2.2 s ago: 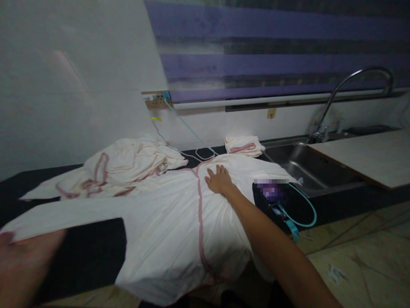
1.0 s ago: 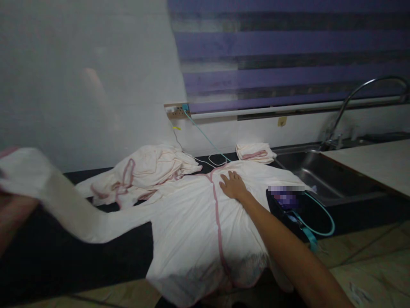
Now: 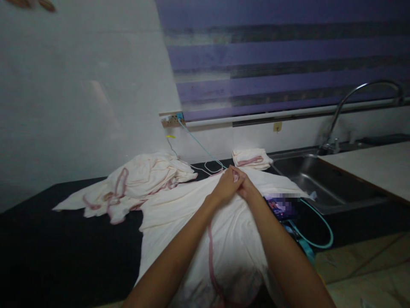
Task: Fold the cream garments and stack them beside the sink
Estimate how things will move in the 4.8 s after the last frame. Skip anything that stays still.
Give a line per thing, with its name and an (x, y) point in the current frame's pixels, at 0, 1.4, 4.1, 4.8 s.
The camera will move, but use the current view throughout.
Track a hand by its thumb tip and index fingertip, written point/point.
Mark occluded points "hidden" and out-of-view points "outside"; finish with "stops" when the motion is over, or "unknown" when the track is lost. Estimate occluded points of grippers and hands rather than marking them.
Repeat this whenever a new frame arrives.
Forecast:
left hand: (243, 177)/(239, 168) (161, 224)/(168, 215) (255, 198)/(256, 192) (255, 198)/(256, 191)

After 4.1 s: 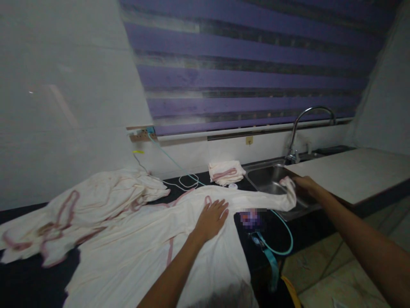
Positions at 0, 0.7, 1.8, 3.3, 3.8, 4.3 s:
cream long-sleeved shirt with pink trim: hidden (171, 256) (170, 259) (174, 256) (180, 268) (165, 271)
left hand: (227, 213)/(229, 205) (227, 212)/(229, 205) (229, 217)/(231, 207) (298, 169)/(294, 160) (253, 143)/(244, 135) (154, 189)/(151, 179)

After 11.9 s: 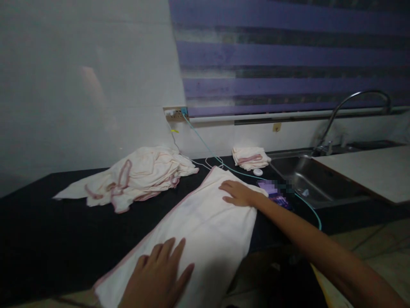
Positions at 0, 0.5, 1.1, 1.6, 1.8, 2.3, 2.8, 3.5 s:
cream long-sleeved shirt with pink trim: (195, 235) (209, 239) (219, 234) stops
left hand: (186, 262)/(185, 242) (201, 235)/(205, 217) (213, 217)/(213, 202) (208, 222)/(209, 206) stops
right hand: (224, 198)/(220, 189) (217, 193)/(220, 182) (209, 191)/(205, 182) (209, 189)/(206, 180) (209, 188)/(208, 176) (209, 186)/(213, 176) stops

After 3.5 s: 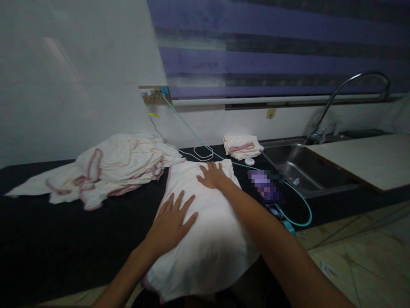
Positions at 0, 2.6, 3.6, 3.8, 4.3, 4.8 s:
cream long-sleeved shirt with pink trim: (205, 225) (206, 229) hidden hidden (207, 219) (206, 209)
right hand: (197, 177)/(201, 166) (251, 284)/(243, 267) unknown

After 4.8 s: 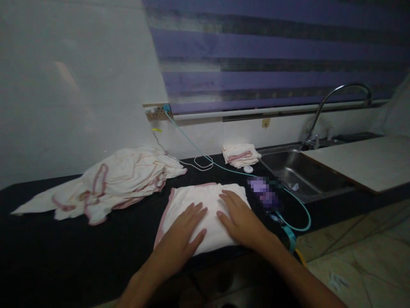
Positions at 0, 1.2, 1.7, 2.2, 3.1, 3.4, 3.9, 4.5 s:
cream long-sleeved shirt with pink trim: (208, 218) (206, 239) (209, 240) (244, 204) (239, 154) (240, 156) (239, 155) (238, 150)
left hand: (202, 233)/(206, 214) (158, 290)/(191, 259) (156, 284)/(191, 250) (203, 176)/(204, 177) (238, 146)/(239, 144) (237, 150)/(238, 147) (213, 181)/(214, 184) (205, 177)/(205, 180)
right hand: (219, 216)/(217, 200) (267, 261)/(239, 237) (261, 254)/(242, 249) (274, 161)/(273, 158) (237, 145)/(236, 142) (237, 149)/(238, 144) (238, 150)/(238, 144) (205, 180)/(204, 185)

